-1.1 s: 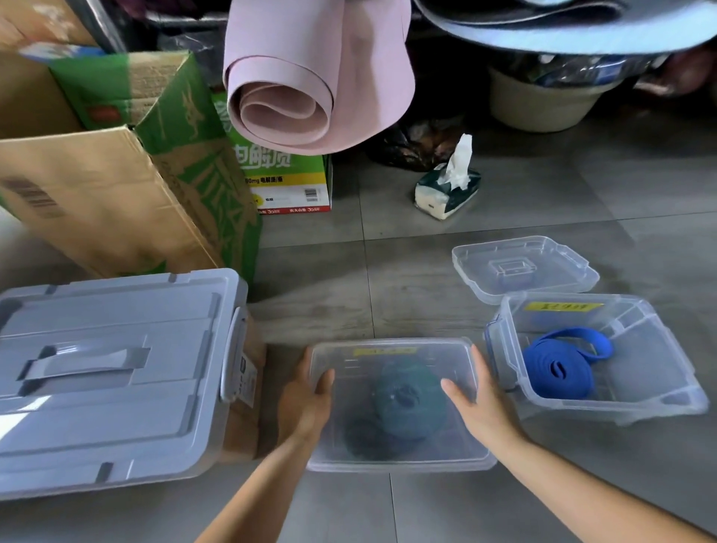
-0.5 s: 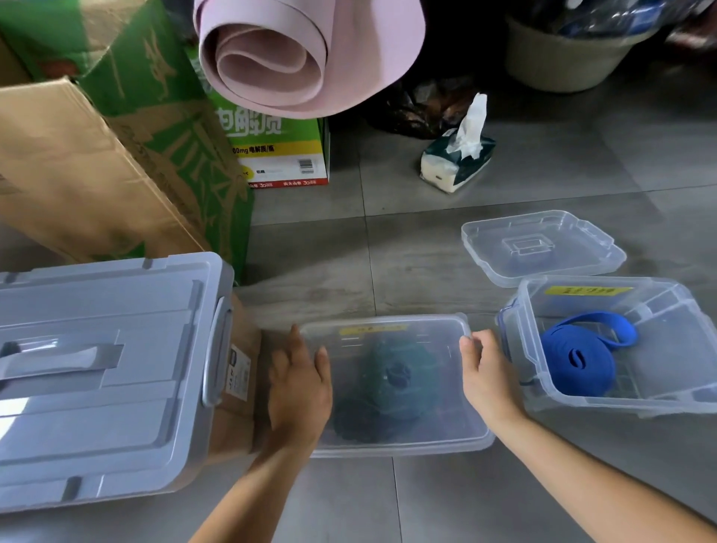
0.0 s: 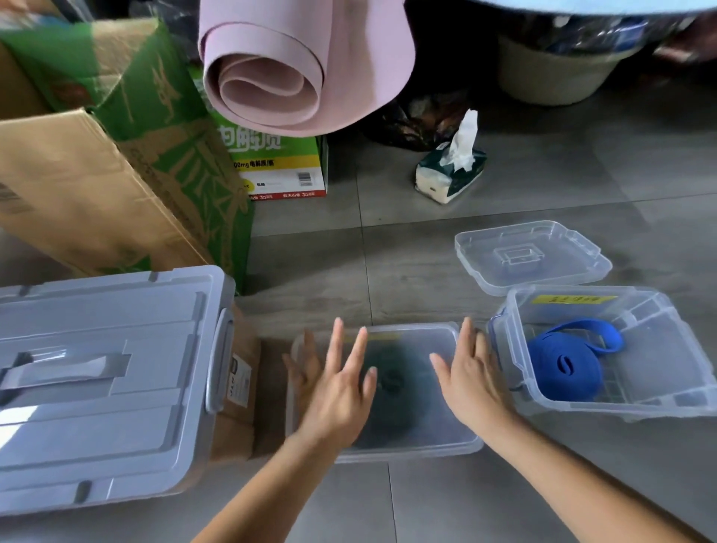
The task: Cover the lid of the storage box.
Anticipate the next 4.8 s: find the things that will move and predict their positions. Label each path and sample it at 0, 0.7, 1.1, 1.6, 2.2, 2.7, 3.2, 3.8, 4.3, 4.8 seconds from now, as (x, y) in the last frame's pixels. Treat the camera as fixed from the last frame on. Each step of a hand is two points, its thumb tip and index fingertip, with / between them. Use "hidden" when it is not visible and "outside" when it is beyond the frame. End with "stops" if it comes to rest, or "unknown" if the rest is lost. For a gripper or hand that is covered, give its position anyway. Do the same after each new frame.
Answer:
clear lid with blue handle: (530, 256) (530, 256) (530, 256) (530, 256) (540, 250) (627, 237) (610, 341) (587, 350) stops
left hand: (370, 364)/(364, 326) (281, 333)/(282, 360) (296, 325)/(289, 362) (421, 350)/(399, 319) (485, 257)/(484, 258) (542, 178)/(568, 192) (571, 331)/(533, 326) (545, 331)/(497, 347) (529, 335)/(498, 321) (524, 331)/(497, 304)
right hand: (433, 349)/(469, 320) (451, 317)/(454, 344) (448, 314)/(453, 342) (547, 284)/(550, 258) (557, 320)/(575, 268) outside outside/(703, 341) (675, 339)/(672, 354) (691, 343)/(682, 352) (694, 352)/(699, 341)

